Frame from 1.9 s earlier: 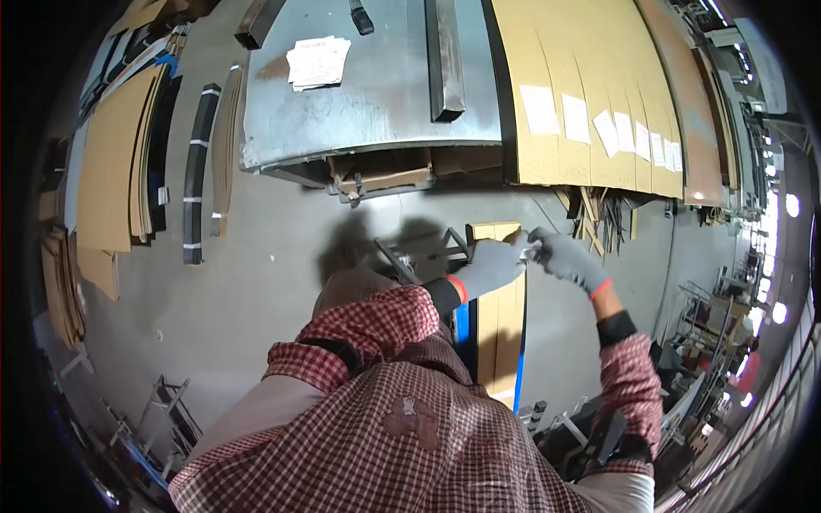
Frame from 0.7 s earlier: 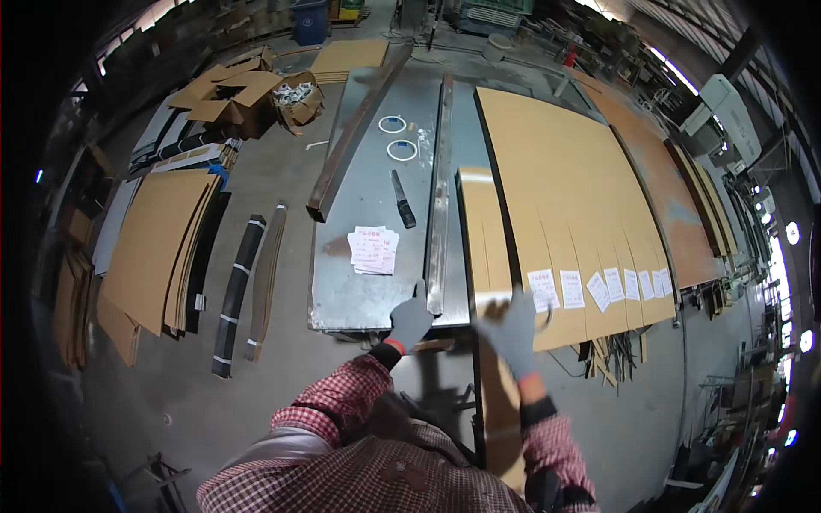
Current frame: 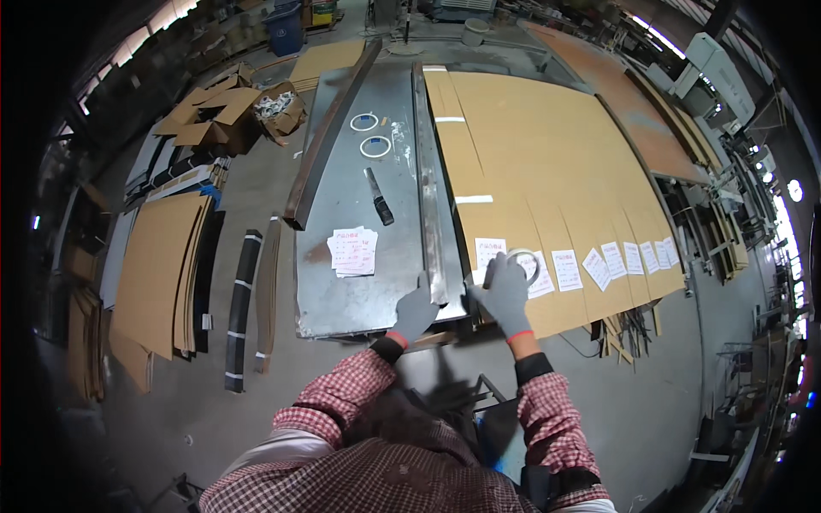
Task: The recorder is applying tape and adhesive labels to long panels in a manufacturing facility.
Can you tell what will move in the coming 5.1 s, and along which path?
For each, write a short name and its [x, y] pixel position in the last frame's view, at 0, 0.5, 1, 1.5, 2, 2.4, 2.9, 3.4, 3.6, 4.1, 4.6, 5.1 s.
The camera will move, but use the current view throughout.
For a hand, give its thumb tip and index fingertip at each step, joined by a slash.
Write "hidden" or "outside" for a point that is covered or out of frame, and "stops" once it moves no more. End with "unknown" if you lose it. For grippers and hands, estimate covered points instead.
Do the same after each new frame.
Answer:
white tape roll: [522, 268] [573, 395] [545, 356] [532, 347] [540, 347] [575, 415] [554, 421] [513, 405] [502, 400] [571, 378] [564, 378] [577, 417]
bundle of long tan panels: [467, 173] [493, 232] stops
bundle of long tan panels: [503, 173] [503, 173] [500, 199] [494, 195] [497, 191] [519, 281] [526, 292] [526, 292] [526, 292] [525, 284] [522, 286] [535, 330]
blue-topped metal support stand: [503, 442] [552, 441] [578, 456] stops
left hand: [434, 302]/[422, 272] [470, 338]/[471, 336] [523, 319]/[521, 318] [520, 315]/[524, 315] [522, 316]/[526, 316] [546, 403]/[549, 404] [548, 433]/[549, 401] [512, 401]/[513, 400] [516, 396]/[518, 393] [557, 386]/[555, 381] [553, 398]/[554, 380] [537, 429]/[516, 398]
right hand: [479, 281]/[501, 264] [560, 394]/[562, 399] [556, 326]/[543, 329] [545, 312]/[536, 314] [543, 314]/[536, 320] [560, 407]/[551, 407] [560, 437]/[543, 430] [535, 383]/[531, 378] [563, 361]/[574, 349] [552, 398]/[559, 377] [562, 382]/[561, 383] [575, 408]/[569, 405]

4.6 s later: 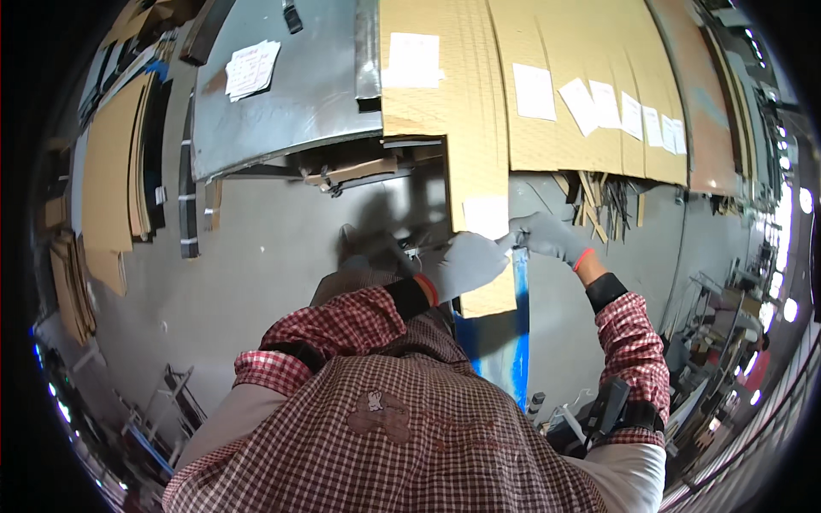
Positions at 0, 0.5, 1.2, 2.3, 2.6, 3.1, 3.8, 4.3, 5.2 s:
white tape roll: [520, 236] [528, 292] [471, 269] [522, 249] [517, 238] [521, 243] [525, 248] [483, 267] [414, 252]
bundle of long tan panels: [476, 103] [487, 163] [481, 175] [478, 179] [479, 190] [480, 196] [485, 316] [490, 332] [485, 354]
left hand: [500, 260]/[504, 235] [473, 297]/[452, 249] [460, 262]/[467, 235] [501, 254]/[506, 247] [499, 261]/[505, 232] [455, 215]/[452, 202] [485, 273]/[453, 222] [470, 286]/[466, 221] [431, 258]/[439, 256]
right hand: [516, 241]/[516, 241] [526, 280]/[521, 274] [466, 280]/[452, 256] [480, 258]/[507, 225] [520, 244]/[519, 240] [505, 343]/[502, 346] [517, 259]/[516, 257] [489, 291]/[464, 278] [458, 272]/[506, 237]

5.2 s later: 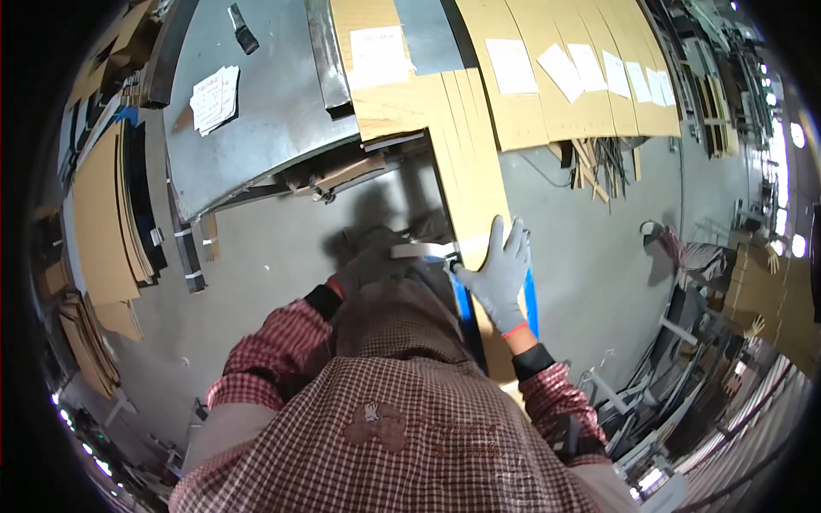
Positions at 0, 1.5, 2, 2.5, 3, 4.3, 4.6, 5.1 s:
white tape roll: [413, 250] [545, 220] [481, 231] [422, 242] [509, 241] hidden hidden [525, 101]
bundle of long tan panels: [503, 340] [508, 346] [508, 346] [508, 358] [511, 349] outside outside outside
left hand: [430, 253]/[439, 248] [467, 250]/[446, 208] [462, 243]/[461, 221] [446, 244]/[452, 231] [510, 248]/[515, 229] [323, 77]/[333, 67] [250, 221]/[258, 211] [423, 220]/[435, 201]
right hand: [461, 262]/[503, 216] [545, 219]/[534, 210] [498, 224]/[493, 221] [464, 252]/[510, 209] [513, 254]/[509, 250] [482, 112]/[482, 91] outside/[363, 2] [516, 101]/[519, 101]

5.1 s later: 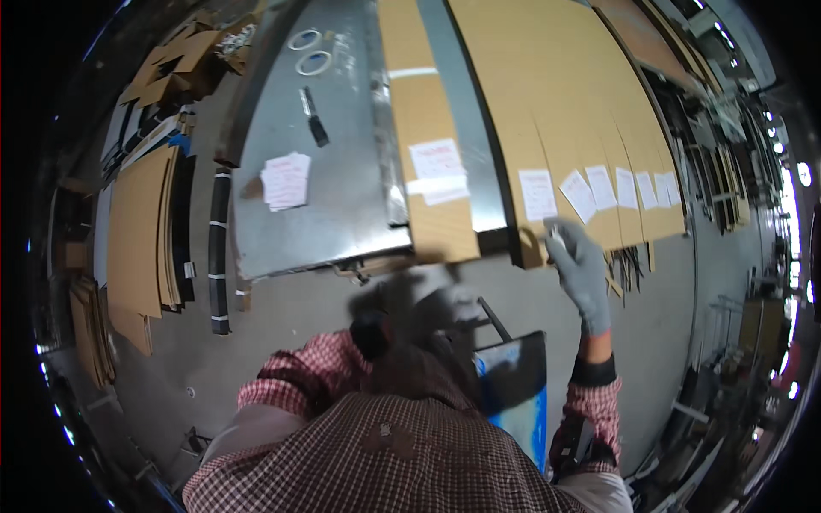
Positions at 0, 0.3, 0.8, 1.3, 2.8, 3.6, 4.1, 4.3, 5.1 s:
white tape roll: [554, 236] [551, 257] [546, 283] [571, 360] [572, 318] [565, 313] [561, 310] [543, 314] [489, 326]
bundle of long tan panels: [508, 90] [489, 92] [491, 107] [520, 210] [530, 211] [517, 216] [540, 268] [542, 247] [543, 272]
blue-topped metal support stand: [517, 398] [538, 389] [577, 405] stops
left hand: [459, 321]/[471, 306] [515, 230]/[507, 230] [527, 235]/[523, 234] [542, 342]/[542, 338] [557, 328]/[558, 317] [532, 295]/[534, 284] [515, 307]/[516, 274] [512, 342]/[510, 307] [499, 321]/[509, 312]
right hand: [548, 237]/[550, 235] [545, 348]/[543, 347] [556, 250]/[553, 266] [560, 345]/[551, 339] [533, 343]/[552, 311] [567, 308]/[566, 307] [557, 325]/[548, 310] [533, 334]/[525, 329] [521, 344]/[560, 306]

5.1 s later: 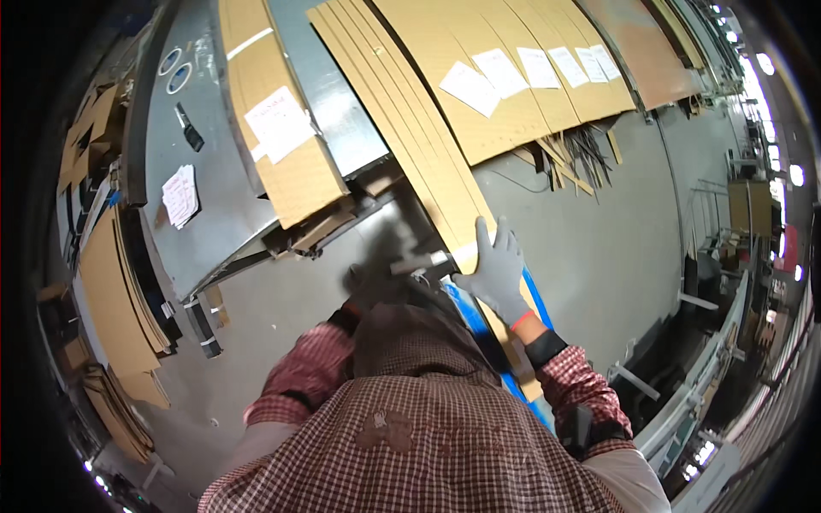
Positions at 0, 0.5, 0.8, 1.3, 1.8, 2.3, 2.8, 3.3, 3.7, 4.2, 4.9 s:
white tape roll: [410, 265] [496, 237] [504, 217] [504, 204] [482, 223] [456, 245] [428, 270] [509, 228] [542, 182] [527, 199] [487, 245]
bundle of long tan panels: [443, 186] [437, 183] [442, 195] [450, 203] [497, 302] [506, 315] [499, 316] [505, 311] [506, 286] [519, 316] [518, 335]
left hand: [418, 257]/[431, 243] [498, 250]/[495, 226] [497, 250]/[491, 219] [435, 184]/[412, 173] [458, 234]/[420, 207] [446, 256]/[454, 244] [436, 288]/[443, 260] [494, 253]/[486, 224] [473, 232]/[477, 210] [462, 221]/[434, 203] [460, 288]/[415, 236]
right hand: [455, 274]/[485, 217] [495, 253]/[492, 246] [502, 223]/[502, 214] [502, 205]/[500, 203] [517, 210]/[511, 207] [481, 231]/[476, 225] [456, 275]/[486, 222] [509, 234]/[512, 222] [515, 206]/[518, 203] [519, 227]/[511, 226] [500, 260]/[479, 252]

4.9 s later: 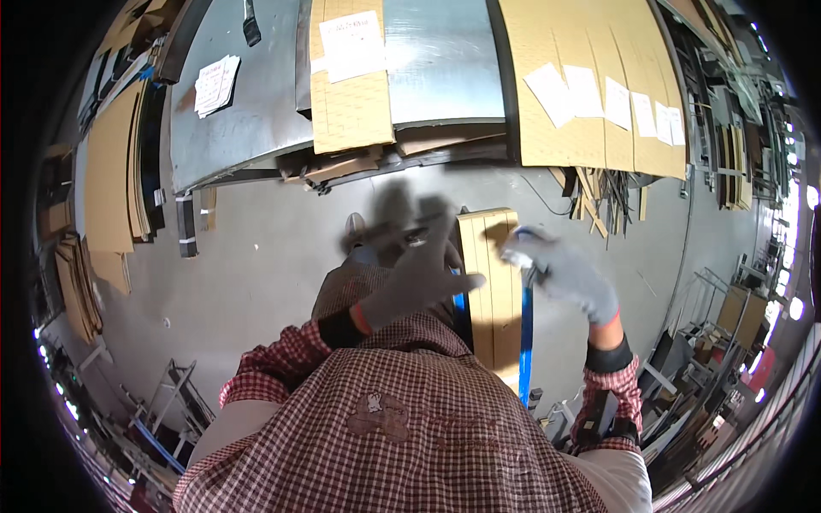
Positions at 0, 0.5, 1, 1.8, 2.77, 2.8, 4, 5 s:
white tape roll: [518, 249] [469, 242] [439, 238] [526, 250] [527, 218] [527, 218] [597, 280] [415, 158]
bundle of long tan panels: [496, 346] [496, 346] [499, 367] [502, 349] [499, 330] [497, 331] [500, 252] outside
left hand: [474, 280]/[448, 211] [457, 251]/[462, 232] [453, 222]/[463, 225] [495, 261]/[496, 245] [495, 223]/[479, 213] [497, 223]/[481, 219] [483, 79]/[482, 67] [448, 21]/[430, 18]
right hand: [524, 268]/[507, 252] [510, 234]/[506, 226] [468, 264]/[516, 224] [524, 266]/[528, 244] [514, 228]/[522, 223] [512, 228]/[520, 222] [590, 272]/[592, 271] [405, 163]/[408, 155]

